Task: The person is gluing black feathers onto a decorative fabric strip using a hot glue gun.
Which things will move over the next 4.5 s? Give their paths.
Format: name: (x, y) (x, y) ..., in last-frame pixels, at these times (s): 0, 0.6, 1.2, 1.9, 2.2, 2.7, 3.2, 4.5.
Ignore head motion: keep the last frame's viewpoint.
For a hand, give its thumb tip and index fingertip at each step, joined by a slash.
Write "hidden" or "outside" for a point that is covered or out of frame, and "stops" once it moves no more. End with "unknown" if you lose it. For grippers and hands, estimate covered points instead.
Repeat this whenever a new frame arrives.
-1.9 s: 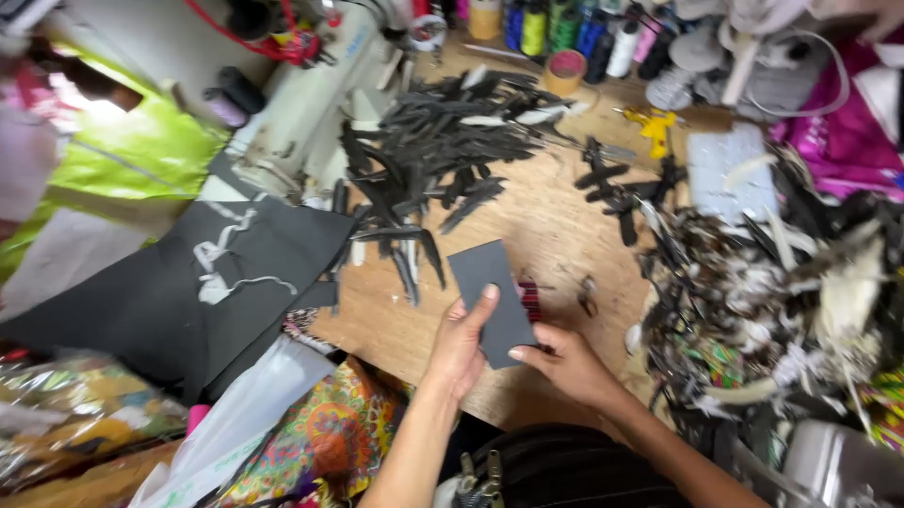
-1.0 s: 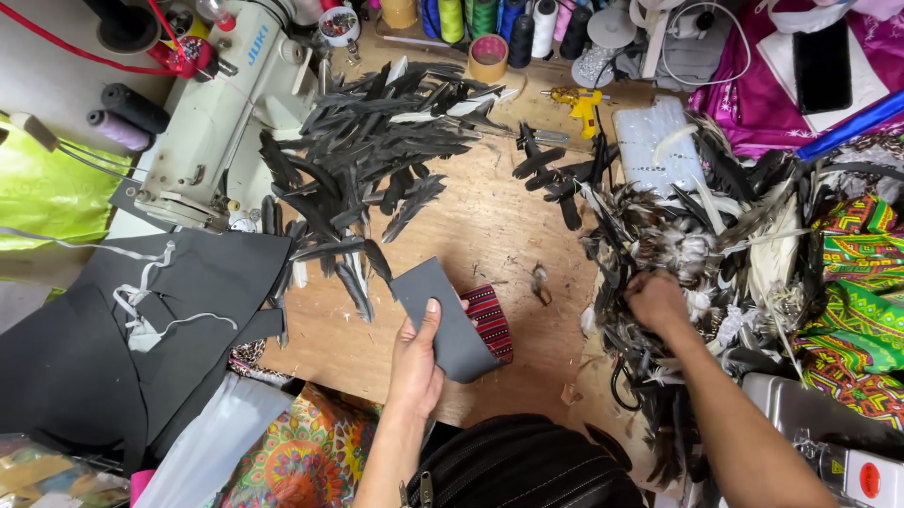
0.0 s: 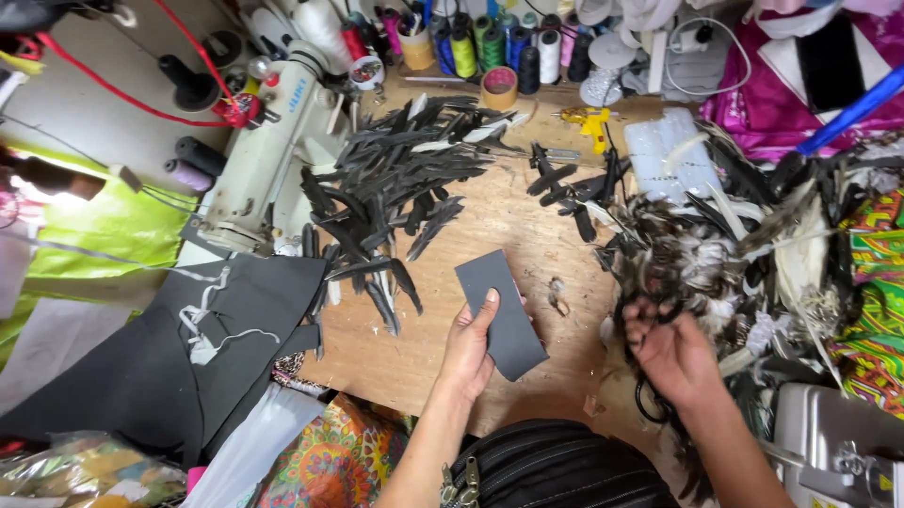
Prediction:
dark gray strip backed with red patterned fabric: (503, 317) (488, 315) (497, 322) (503, 322) (512, 321) (515, 325) stops
large black-handled scissors: (643, 285) (545, 341) (542, 346) (553, 346) (557, 340) (554, 339) (552, 340) (559, 321)
left hand: (494, 291)/(503, 290) (475, 293)/(475, 280) (482, 298)/(484, 285) (490, 296)/(489, 286) (500, 297)/(495, 292) (507, 304)/(505, 290) (503, 305)/(502, 293) (508, 312)/(512, 299)
right hand: (654, 310)/(651, 301) (553, 391)/(562, 341) (559, 395)/(551, 346) (573, 391)/(563, 347) (568, 391)/(564, 344) (576, 389)/(566, 344) (572, 388)/(564, 346) (559, 371)/(564, 333)

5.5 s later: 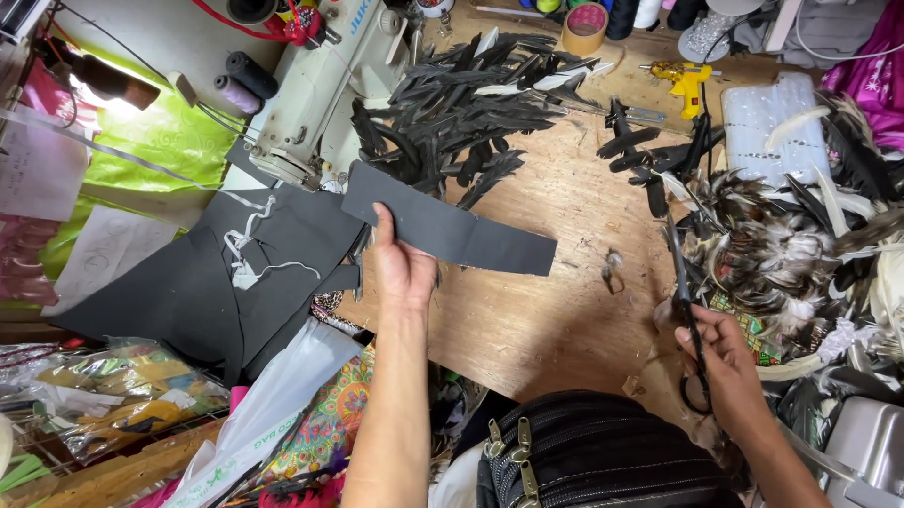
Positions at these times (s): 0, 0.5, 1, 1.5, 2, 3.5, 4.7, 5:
dark gray strip backed with red patterned fabric: (452, 233) (457, 280) (515, 307) (527, 289) (537, 252) (547, 252) (552, 247) (559, 248)
large black-handled scissors: (684, 299) (648, 318) (665, 326) (636, 343) (583, 281) (615, 321) (618, 318) (621, 314)
left hand: (378, 206)/(386, 192) (393, 309)/(413, 302) (508, 319)/(488, 317) (525, 298)/(523, 286) (542, 247)/(542, 241) (523, 227)/(526, 214) (534, 229)/(539, 218) (547, 231)/(549, 214)
right hand: (683, 332)/(686, 310) (656, 339)/(643, 332) (668, 345)/(660, 334) (648, 371)/(633, 353) (567, 321)/(587, 263) (633, 381)/(629, 327) (632, 365)/(625, 317) (626, 367)/(625, 315)

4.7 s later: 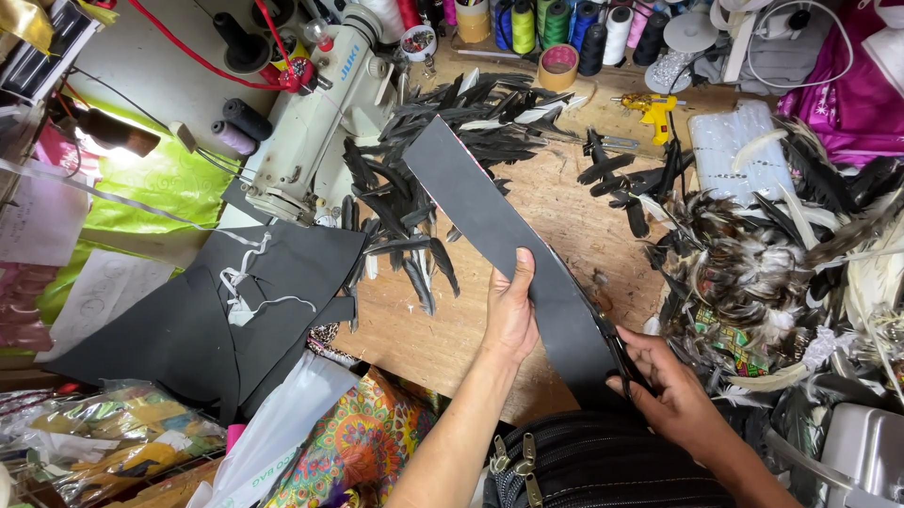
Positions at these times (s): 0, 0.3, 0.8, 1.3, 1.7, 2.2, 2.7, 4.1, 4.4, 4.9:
dark gray strip backed with red patterned fabric: (540, 270) (547, 270) (546, 270) (558, 279) (561, 279) (565, 284) (553, 304) (586, 328) (590, 327) (595, 329)
large black-handled scissors: (607, 334) (610, 331) (608, 329) (607, 323) (608, 320) (609, 317) (607, 327) (611, 314) (616, 310) (617, 300)
left hand: (522, 252)/(526, 242) (534, 255)/(535, 238) (532, 255)/(534, 242) (548, 266)/(550, 247) (553, 270)/(556, 253) (560, 277)/(565, 264) (500, 226)/(494, 204) (551, 254)/(554, 241) (555, 257)/(555, 244) (570, 264)/(574, 250)
right hand: (624, 380)/(614, 333) (618, 382)/(614, 331) (620, 376)/(616, 327) (623, 371)/(613, 322) (626, 371)/(617, 324) (615, 366)/(613, 316) (628, 379)/(617, 329) (629, 366)/(620, 317) (631, 366)/(625, 317) (634, 358)/(629, 312)

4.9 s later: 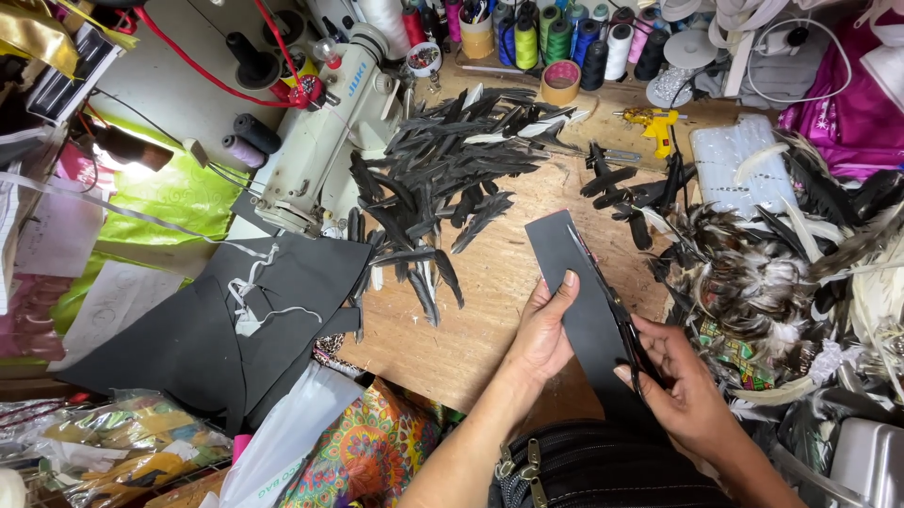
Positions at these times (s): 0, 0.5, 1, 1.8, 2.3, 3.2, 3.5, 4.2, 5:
dark gray strip backed with red patterned fabric: (597, 341) (597, 345) (599, 347) (602, 351) (589, 349) (589, 351) (592, 351) (589, 333) (553, 264)
large black-handled scissors: (619, 312) (620, 312) (618, 312) (622, 313) (612, 322) (610, 323) (613, 321) (626, 257) (607, 337)
left hand: (572, 276)/(576, 263) (578, 282)/(581, 267) (582, 288)/(586, 268) (587, 295)/(589, 271) (554, 265)/(541, 256) (554, 267)/(550, 255) (555, 264)/(550, 255) (525, 335)/(537, 290) (551, 342)/(553, 324)
right hand: (636, 370)/(631, 325) (627, 371)/(628, 321) (627, 372)/(629, 321) (634, 376)/(634, 324) (631, 382)/(627, 327) (621, 383)/(622, 331) (632, 377)/(626, 329) (667, 308)/(651, 253) (616, 387)/(613, 354)

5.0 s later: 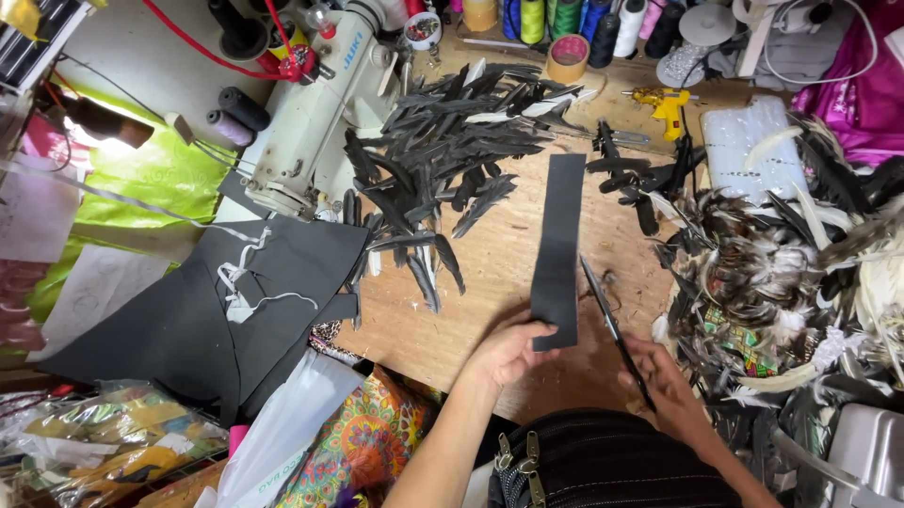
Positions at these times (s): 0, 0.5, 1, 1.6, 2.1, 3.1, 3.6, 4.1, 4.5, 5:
dark gray strip backed with red patterned fabric: (559, 251) (582, 221) (582, 225) (584, 224) (585, 224) (577, 237) (592, 246) (592, 246) (603, 257) (602, 253)
large black-handled scissors: (613, 326) (647, 334) (646, 326) (652, 324) (651, 325) (644, 328) (649, 329) stops
left hand: (556, 332)/(558, 313) (600, 270)/(593, 235) (603, 271)/(596, 240) (607, 270)/(599, 237) (610, 271)/(599, 237) (583, 256)/(577, 237) (597, 267)/(588, 246) (597, 266)/(586, 251) (608, 284)/(600, 243) (610, 284)/(598, 241)
right hand: (622, 377)/(619, 343) (660, 386)/(651, 357) (659, 380)/(650, 351) (663, 379)/(655, 348) (662, 378)/(656, 348) (663, 387)/(654, 359) (659, 376)/(651, 345) stops

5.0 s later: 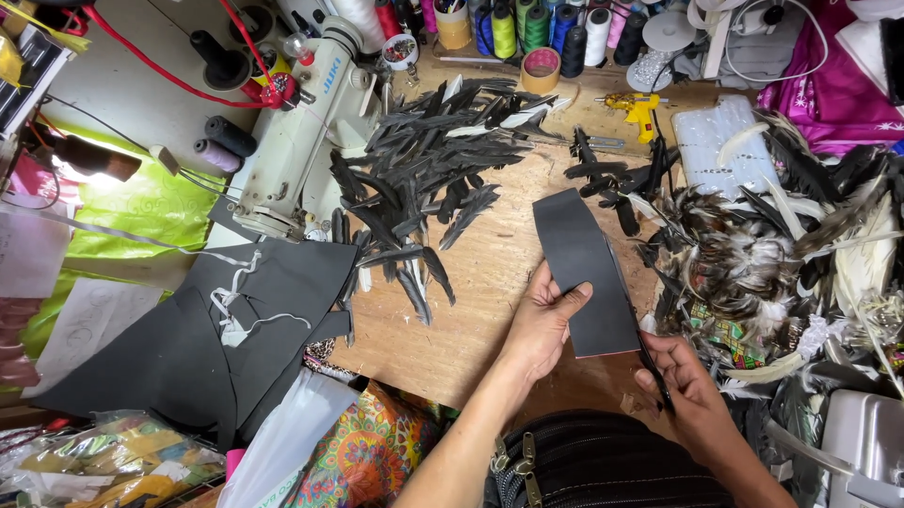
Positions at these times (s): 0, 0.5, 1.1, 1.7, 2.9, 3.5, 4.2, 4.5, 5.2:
dark gray strip backed with red patterned fabric: (581, 257) (562, 261) (560, 252) (556, 243) (576, 264) (577, 269) (577, 265) (579, 270) (553, 286)
large black-handled scissors: (637, 327) (634, 333) (635, 342) (634, 338) (636, 335) (638, 333) (638, 330) (636, 329) (620, 354)
left hand: (589, 287)/(577, 245) (564, 264)/(556, 239) (571, 264)/(559, 239) (570, 259)/(561, 237) (587, 278)/(576, 256) (589, 283)/(578, 260) (589, 283)/(582, 259) (587, 282)/(580, 256) (535, 247)/(526, 222)
right hand: (643, 369)/(635, 342) (655, 383)/(640, 354) (647, 382)/(633, 350) (648, 379)/(637, 351) (646, 377)/(638, 349) (654, 377)/(634, 349) (667, 376)/(639, 341) (655, 370)/(635, 340) (636, 407)/(636, 358)

